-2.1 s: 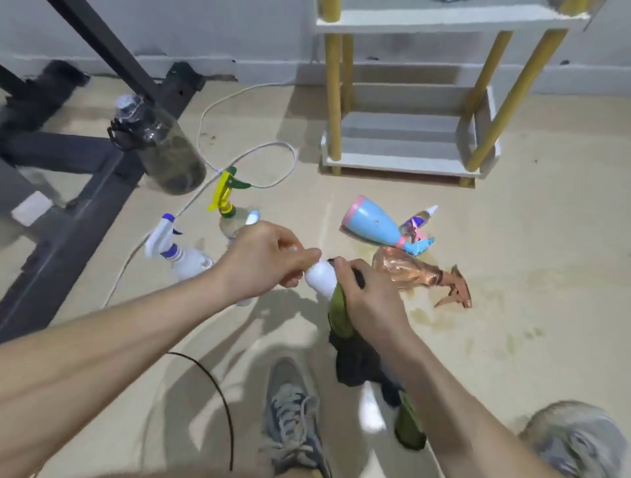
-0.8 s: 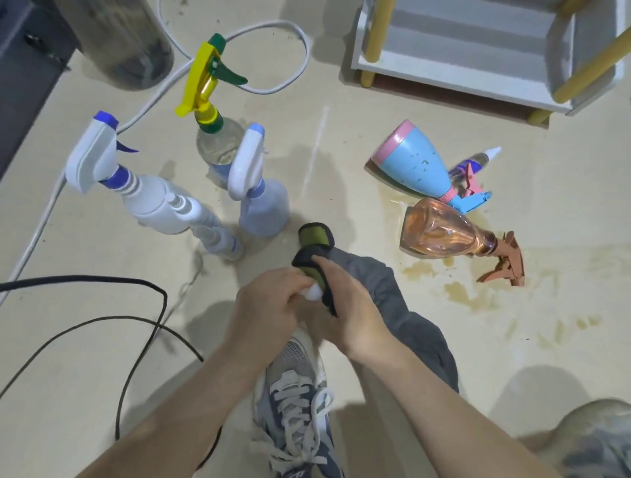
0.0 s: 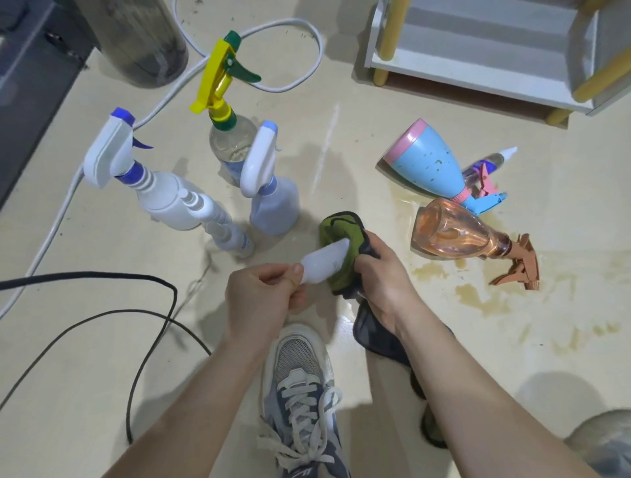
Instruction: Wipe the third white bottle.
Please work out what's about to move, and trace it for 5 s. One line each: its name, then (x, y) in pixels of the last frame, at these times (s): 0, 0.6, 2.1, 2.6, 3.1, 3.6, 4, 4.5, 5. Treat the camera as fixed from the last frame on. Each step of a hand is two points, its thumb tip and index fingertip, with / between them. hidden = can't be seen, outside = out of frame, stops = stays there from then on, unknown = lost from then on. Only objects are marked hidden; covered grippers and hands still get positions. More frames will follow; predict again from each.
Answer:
small white spray bottle: (323, 262) (312, 273) hidden hidden hidden hidden hidden hidden hidden
gray and green cloth: (373, 325) (395, 346) hidden hidden hidden hidden hidden hidden hidden
left hand: (295, 270)/(299, 271) (299, 271)/(308, 250) unknown
right hand: (359, 269)/(337, 243) (335, 294)/(317, 243) unknown

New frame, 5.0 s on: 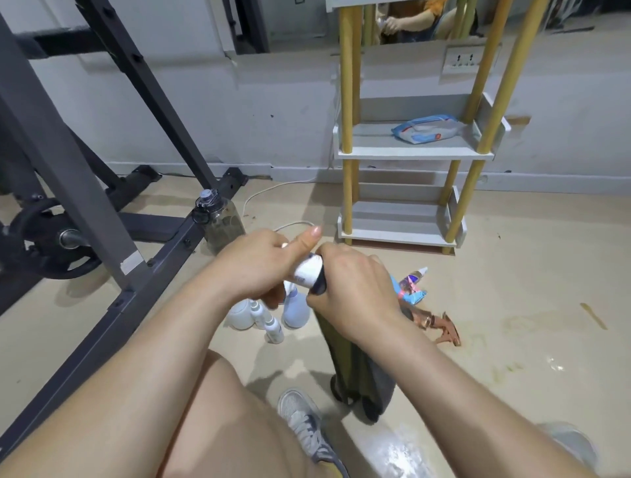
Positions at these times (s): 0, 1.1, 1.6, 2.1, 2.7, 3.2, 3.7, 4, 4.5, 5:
small white spray bottle: (307, 270) (319, 261) (320, 236) (344, 314) (298, 333) (286, 347) (283, 347) (280, 356) (292, 354) (285, 353)
gray and green cloth: (359, 370) (369, 349) (310, 299) (333, 331) (336, 331) (339, 353) (346, 354) (336, 353) (343, 346) (333, 340)
left hand: (325, 232)/(297, 272) (323, 248)/(299, 273) (328, 259)/(317, 257) (322, 280)/(317, 277) (288, 329)/(285, 325) (282, 347)/(281, 340) (283, 349)/(276, 345) (270, 351)/(281, 363) (280, 352)/(288, 364) (289, 354)/(286, 347)
right hand: (311, 283)/(322, 266) (354, 267)/(348, 248) (314, 254)/(318, 236) (332, 287)/(326, 294) (349, 293)/(347, 304) (293, 338)/(284, 333) (307, 341)/(303, 343) (297, 355)/(288, 337) (305, 335)/(300, 337) (299, 343)/(293, 347)

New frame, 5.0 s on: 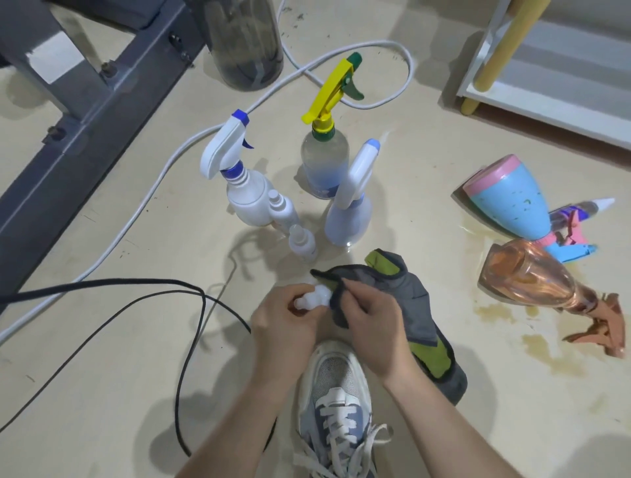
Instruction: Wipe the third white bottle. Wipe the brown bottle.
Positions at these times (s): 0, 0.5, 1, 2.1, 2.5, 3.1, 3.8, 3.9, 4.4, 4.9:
small white spray bottle: (315, 298) (272, 269) (274, 253) stops
gray and green cloth: (412, 315) (364, 312) (398, 326) hidden outside (584, 421) (574, 418) (622, 353) (614, 424) outside
brown trigger spray bottle: (541, 283) (541, 283) (541, 283) (541, 283) (541, 283) (517, 306) (513, 326) (571, 294) (505, 349) (530, 346)
left hand: (323, 306)/(320, 296) (263, 275)/(265, 257) (266, 250)/(254, 224) unknown
right hand: (343, 294)/(334, 307) (373, 279)/(371, 302) (417, 269)/(397, 272) unknown

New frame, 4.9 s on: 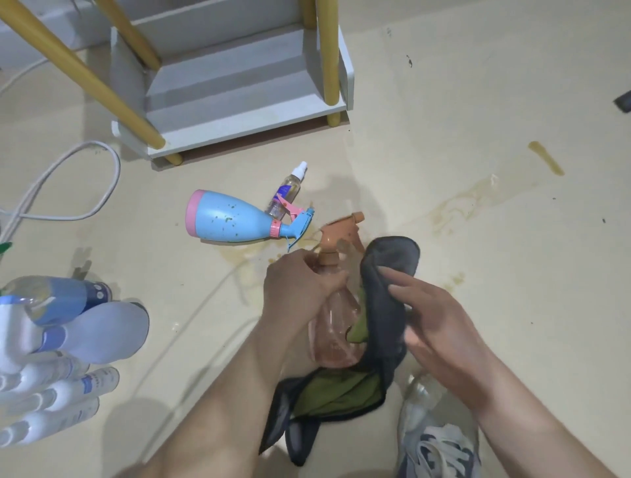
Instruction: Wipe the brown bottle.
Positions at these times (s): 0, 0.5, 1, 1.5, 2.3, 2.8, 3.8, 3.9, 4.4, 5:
gray and green cloth: (367, 360) (348, 371) (332, 362) (324, 338) (312, 371) (319, 357) (252, 379) (237, 387) (281, 377) (268, 388)
brown trigger spray bottle: (336, 310) (307, 279) (305, 260) (306, 235) (289, 265) (269, 289) (237, 291) (186, 311) (217, 312) (210, 325)
left hand: (344, 269)/(325, 270) (313, 256)/(291, 230) (310, 258)/(316, 216) (309, 246)/(323, 216) (293, 254)/(287, 277) (265, 278)/(241, 304) (137, 305)/(159, 325) (144, 311)/(169, 314) (159, 322)/(172, 306) (171, 338)/(176, 321)
right hand: (388, 293)/(372, 270) (329, 263)/(328, 234) (317, 227)/(315, 219) (320, 233)/(315, 224) (306, 210)/(289, 204) (315, 273)/(307, 274) (170, 307)/(170, 310) (211, 279)/(210, 280) (277, 266)/(273, 288) (235, 286)/(238, 306)

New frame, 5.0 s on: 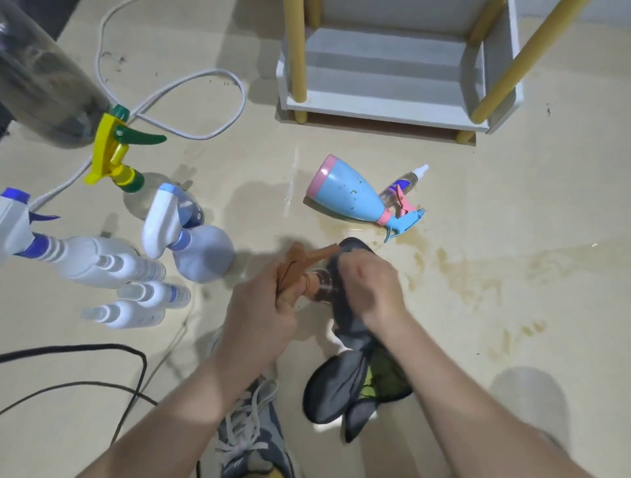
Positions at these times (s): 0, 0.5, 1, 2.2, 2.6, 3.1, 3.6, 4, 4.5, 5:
gray and green cloth: (360, 360) (375, 313) (375, 355) (345, 360) (345, 360) (342, 314) (328, 318) (310, 292) (309, 322) (310, 319)
brown trigger spray bottle: (315, 282) (277, 244) (326, 282) (291, 291) (291, 295) (247, 294) (253, 280) (258, 267) (263, 295) (258, 284)
left hand: (297, 280)/(304, 267) (291, 243)/(301, 264) (305, 269)/(294, 266) (273, 301)/(298, 280) (272, 308)/(288, 282) (257, 301)/(270, 280) (267, 317)/(284, 285) (280, 283)/(265, 246) (279, 302)/(278, 274) (272, 308)/(263, 250)
right hand: (352, 255)/(348, 274) (298, 285)/(304, 239) (351, 322)/(331, 266) (335, 246)/(332, 275) (321, 261)/(316, 265) (281, 336)/(255, 287) (252, 325)/(246, 286) (324, 222)/(299, 221) (280, 228)/(265, 254) (287, 215)/(266, 226)

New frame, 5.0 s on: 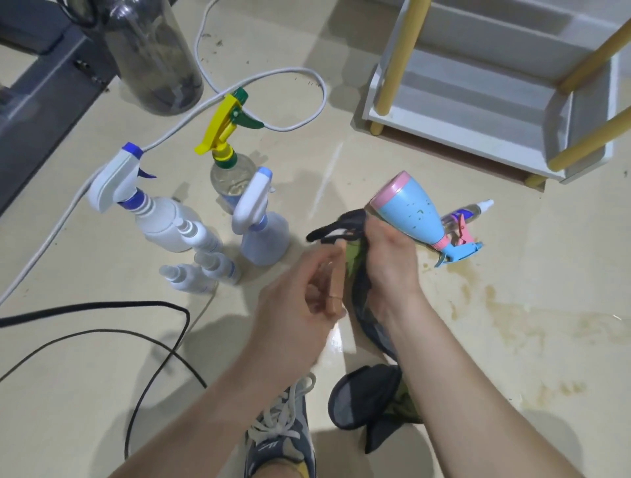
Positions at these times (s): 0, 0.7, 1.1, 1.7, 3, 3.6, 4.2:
gray and green cloth: (370, 325) (403, 333) (402, 359) (413, 367) (340, 347) (360, 364) (396, 374)
brown trigger spray bottle: (335, 281) (348, 297) (332, 266) (327, 258) (311, 281) (312, 297) (321, 286)
left hand: (341, 307)/(351, 251) (370, 294)/(328, 276) (342, 267)/(339, 261) (330, 268)/(334, 261) (301, 289)/(313, 277) (291, 299)/(310, 284) (290, 295)/(304, 282)
right hand: (367, 222)/(345, 228) (429, 265)/(403, 258) (327, 309)/(333, 270) (336, 287)/(350, 257) (330, 274)/(319, 248) (331, 276)/(321, 269) (307, 303)/(299, 310)

